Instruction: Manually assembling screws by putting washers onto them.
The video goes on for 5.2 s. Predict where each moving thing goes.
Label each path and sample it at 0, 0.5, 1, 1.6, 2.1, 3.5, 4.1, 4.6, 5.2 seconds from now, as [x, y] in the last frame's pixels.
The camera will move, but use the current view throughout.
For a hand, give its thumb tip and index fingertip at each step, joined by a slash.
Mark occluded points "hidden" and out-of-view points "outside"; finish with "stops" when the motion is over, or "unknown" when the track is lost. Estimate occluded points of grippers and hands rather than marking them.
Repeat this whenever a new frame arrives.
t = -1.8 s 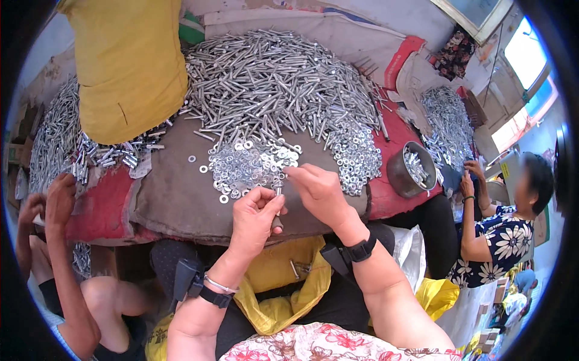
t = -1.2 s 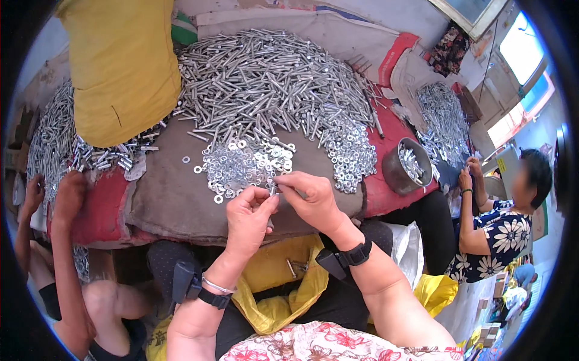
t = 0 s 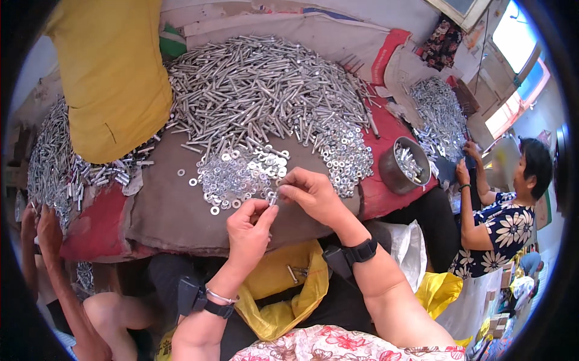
silver anchor bolt: [271, 203] [274, 209] [273, 206] [295, 221] [298, 272] hidden hidden hidden hidden
silver anchor bolt: hidden hidden hidden hidden hidden [253, 198] [270, 203] stops
left hand: [275, 208]/[273, 208] [276, 215]/[270, 213] [277, 215]/[270, 214] [287, 223]/[283, 223] [294, 262]/[293, 257] [248, 186]/[248, 196] [278, 207]/[275, 210] [276, 207]/[272, 209] [271, 208]/[268, 211]
right hand: [285, 187]/[286, 185] [277, 198]/[281, 199] [280, 196]/[278, 196] [281, 172]/[248, 179] [286, 155]/[286, 149] [272, 189]/[272, 184] [284, 194]/[280, 187] [281, 188]/[273, 182] [276, 198]/[274, 191]

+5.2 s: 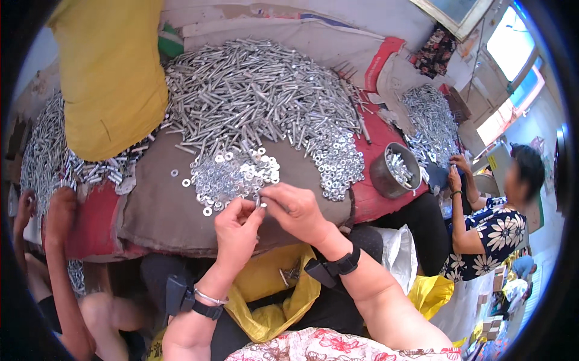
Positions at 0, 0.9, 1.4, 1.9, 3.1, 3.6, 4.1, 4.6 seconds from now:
silver anchor bolt: [259, 204] [262, 206] [263, 204] [264, 208] [283, 241] [268, 275] stops
silver anchor bolt: hidden hidden hidden hidden hidden [255, 144] [266, 167] [248, 188]
left hand: [262, 210]/[259, 212] [265, 213]/[262, 214] [268, 210]/[264, 211] [266, 212]/[259, 213] [275, 243]/[277, 240] [217, 180]/[214, 180] [150, 153]/[145, 149] [227, 175]/[230, 185]
right hand: [268, 200]/[265, 193] [293, 155]/[300, 154] [270, 191]/[270, 191] [267, 202]/[267, 202] [255, 161]/[256, 149] [258, 153]/[254, 137] [272, 173]/[273, 166] [264, 192]/[264, 182]

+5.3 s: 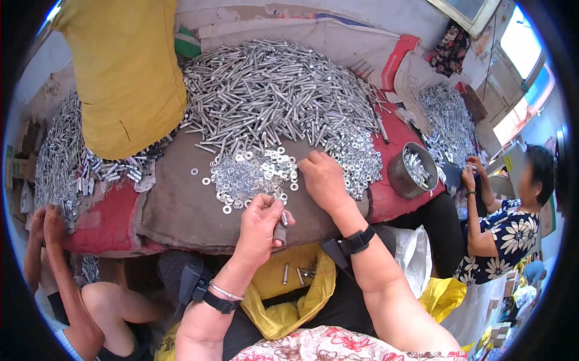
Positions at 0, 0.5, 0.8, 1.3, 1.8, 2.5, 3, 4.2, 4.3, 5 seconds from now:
silver anchor bolt: [283, 216] [283, 201] [280, 204] [279, 204] [281, 203] [285, 201] [285, 207] [292, 208] [292, 210] [272, 195]
left hand: [278, 199]/[281, 206] [286, 205]/[285, 210] [284, 207]/[281, 212] [283, 208]/[281, 210] [286, 208]/[281, 211] [287, 209]/[284, 207] [287, 212]/[284, 212] [291, 213]/[289, 215] [292, 215]/[289, 217] [274, 207]/[271, 206]
right hand: [307, 169]/[301, 164] [297, 195]/[292, 187] [295, 196]/[286, 190] [287, 187]/[287, 183] [288, 185]/[290, 182] [295, 194]/[291, 195] [336, 162]/[341, 161] [297, 201]/[296, 196] [298, 202]/[297, 197] [283, 207]/[260, 186]

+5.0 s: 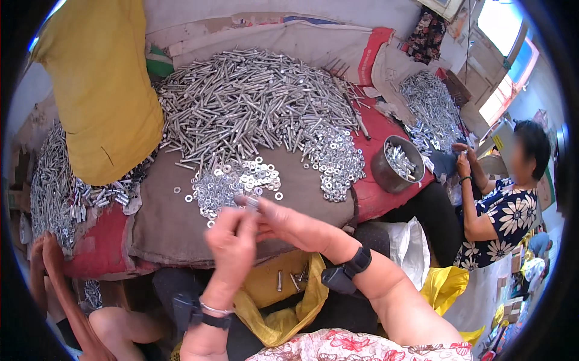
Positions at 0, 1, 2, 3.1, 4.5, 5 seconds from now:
silver anchor bolt: [252, 205] [287, 270] stops
silver anchor bolt: hidden [272, 172] [260, 198] [260, 218] [255, 213] [258, 212]
left hand: [255, 216]/[252, 216] [164, 159]/[159, 164] [165, 152]/[159, 160] [252, 209]/[253, 215] [258, 216]/[258, 219] [264, 216]/[260, 217]
right hand: [261, 217]/[239, 198] [275, 176]/[280, 170] [262, 203]/[262, 195] [278, 191]/[276, 185] [262, 199]/[262, 196] [267, 196]/[269, 191]

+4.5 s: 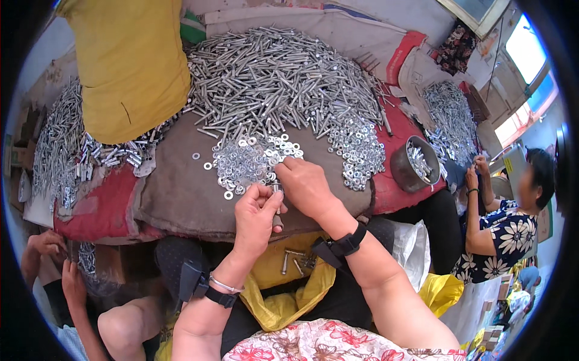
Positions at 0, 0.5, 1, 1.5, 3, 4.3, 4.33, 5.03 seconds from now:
silver anchor bolt: [276, 190] [279, 189] [289, 193] [294, 195] [287, 194] stops
left hand: [279, 193]/[277, 197] [284, 194]/[280, 195] [291, 201]/[287, 204] [292, 202]/[290, 201] [283, 203]/[281, 202] [286, 202]/[284, 200] stops
right hand: [283, 178]/[284, 174] [289, 175]/[292, 170] [300, 191]/[299, 184] [301, 188]/[301, 184] [292, 188]/[290, 187] [297, 188]/[295, 190] [297, 188]/[296, 189] [291, 187]/[300, 196]

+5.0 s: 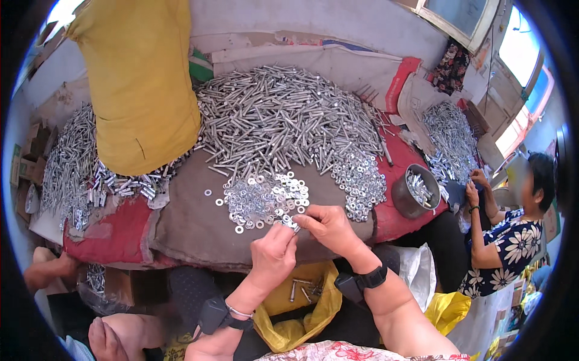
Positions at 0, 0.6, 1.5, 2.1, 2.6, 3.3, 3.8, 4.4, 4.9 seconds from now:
silver anchor bolt: [295, 227] [312, 253] hidden hidden hidden hidden hidden hidden hidden
silver anchor bolt: hidden hidden [283, 205] [299, 196] [296, 228] [292, 233] [287, 225] [278, 218] [289, 224]
left hand: [294, 238]/[292, 236] [306, 258]/[303, 256] [170, 167]/[166, 169] [259, 204]/[255, 202] [295, 231]/[292, 227] [297, 229]/[294, 234] [295, 231]/[293, 236] [283, 224]/[280, 226] [289, 230]/[286, 233]
right hand: [297, 221]/[305, 228] [286, 177]/[287, 168] [288, 210]/[289, 205] [305, 205]/[306, 196] [313, 227]/[305, 221] [309, 185]/[305, 180] [301, 225]/[291, 219] [287, 200]/[286, 197] [295, 217]/[292, 212]

